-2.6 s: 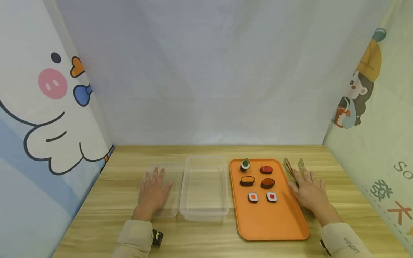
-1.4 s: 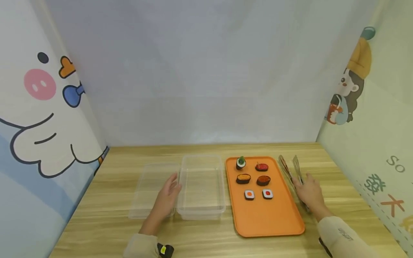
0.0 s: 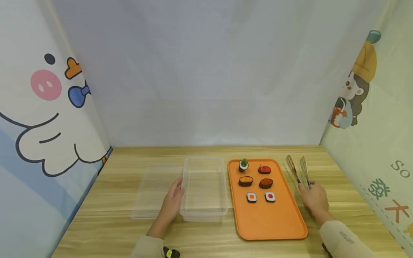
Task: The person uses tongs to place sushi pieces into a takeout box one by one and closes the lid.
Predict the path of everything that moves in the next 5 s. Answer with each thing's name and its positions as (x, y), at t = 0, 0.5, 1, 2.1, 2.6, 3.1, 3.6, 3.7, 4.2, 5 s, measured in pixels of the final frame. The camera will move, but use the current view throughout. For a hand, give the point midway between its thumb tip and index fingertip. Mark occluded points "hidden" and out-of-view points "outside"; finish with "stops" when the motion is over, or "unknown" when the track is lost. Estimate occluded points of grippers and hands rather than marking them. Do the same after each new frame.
metal serving tongs: (302, 178) (299, 170) (284, 164) (260, 172) (259, 172) (258, 166) (248, 162) (242, 162) (223, 164) (207, 169)
round sushi with green topping: (243, 166) (243, 166) (243, 166) (243, 165) (243, 164) (242, 157) (231, 153) (226, 154) (206, 158) (193, 165)
right hand: (297, 179) (294, 174) (281, 170) (262, 176) (260, 175) (260, 171) (251, 166) (247, 166) (229, 167) (212, 172)

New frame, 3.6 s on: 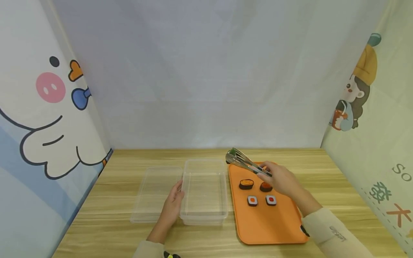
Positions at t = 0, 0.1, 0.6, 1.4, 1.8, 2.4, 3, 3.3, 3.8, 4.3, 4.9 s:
metal serving tongs: (248, 164) (243, 164) (224, 166) (208, 171) (205, 174) (205, 173) (219, 163) (242, 163) (266, 164) (280, 169) (280, 171)
round sushi with green topping: (232, 156) (226, 156) (207, 160) (193, 167) (193, 170) stops
right hand: (252, 169) (248, 169) (230, 170) (213, 174) (211, 176) (211, 175) (225, 168) (245, 168) (268, 168) (281, 173) (281, 174)

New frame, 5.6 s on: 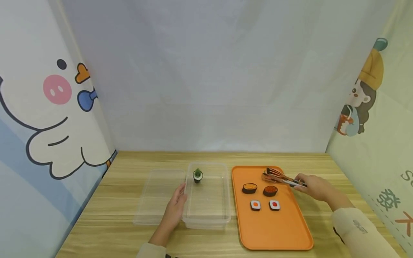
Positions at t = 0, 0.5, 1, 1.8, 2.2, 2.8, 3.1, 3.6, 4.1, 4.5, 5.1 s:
metal serving tongs: (286, 179) (285, 180) (283, 177) (264, 168) (246, 167) (232, 169) (229, 170) (228, 170) (228, 170) (234, 167) (252, 170)
oval sushi with red topping: (269, 175) (268, 176) (266, 173) (245, 165) (229, 165) (216, 169) (214, 170) (214, 171) (213, 181) stops
right hand: (286, 182) (286, 183) (284, 180) (267, 170) (252, 168) (237, 169) (234, 169) (233, 168) (234, 167) (239, 166) (256, 171)

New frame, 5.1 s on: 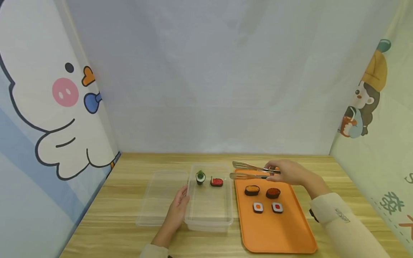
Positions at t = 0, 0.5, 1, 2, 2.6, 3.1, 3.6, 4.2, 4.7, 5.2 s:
metal serving tongs: (255, 171) (267, 180) (271, 187) (269, 189) (269, 185) (260, 176) (241, 177) (225, 180) (217, 184) (215, 184)
oval sushi with orange topping: (252, 190) (252, 190) (252, 190) (251, 190) (250, 185) (240, 176) (222, 177) (207, 181) (201, 186) (200, 187)
right hand: (259, 172) (270, 180) (273, 186) (271, 189) (271, 185) (264, 178) (246, 177) (232, 180) (224, 181) (222, 182)

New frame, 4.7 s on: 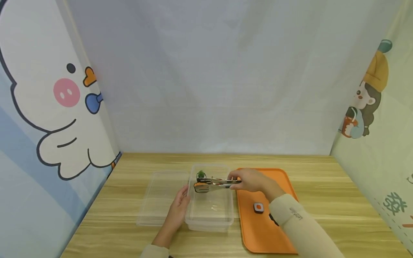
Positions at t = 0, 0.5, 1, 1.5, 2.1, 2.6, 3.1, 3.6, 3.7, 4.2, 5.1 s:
metal serving tongs: (218, 184) (216, 185) (217, 185) (216, 186) (227, 182) (259, 178) (286, 185) (293, 191) (293, 191) (292, 192) (266, 176)
oval sushi with red-brown roe: (273, 194) (273, 194) (273, 194) (273, 194) (273, 194) (273, 194) (273, 194) (273, 194) (273, 194) (274, 192) (247, 176)
right hand: (224, 182) (222, 182) (223, 182) (222, 183) (234, 180) (263, 179) (287, 187) (294, 192) (294, 192) (293, 194) (269, 177)

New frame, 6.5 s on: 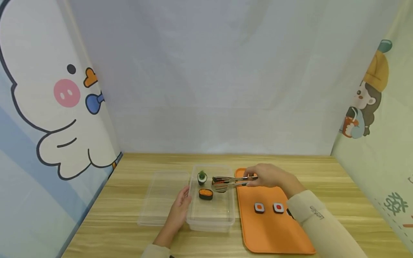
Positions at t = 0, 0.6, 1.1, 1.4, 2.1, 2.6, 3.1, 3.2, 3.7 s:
metal serving tongs: (235, 182) (242, 176) (259, 176) (267, 181) (280, 200) (280, 205) (278, 200) (278, 198) (265, 188)
square sushi roll with orange center: (259, 208) (259, 208) (259, 208) (259, 208) (259, 208) (259, 206) (256, 197) (255, 195) (240, 186)
right hand: (241, 180) (247, 175) (262, 177) (270, 181) (282, 199) (282, 203) (280, 199) (279, 197) (268, 188)

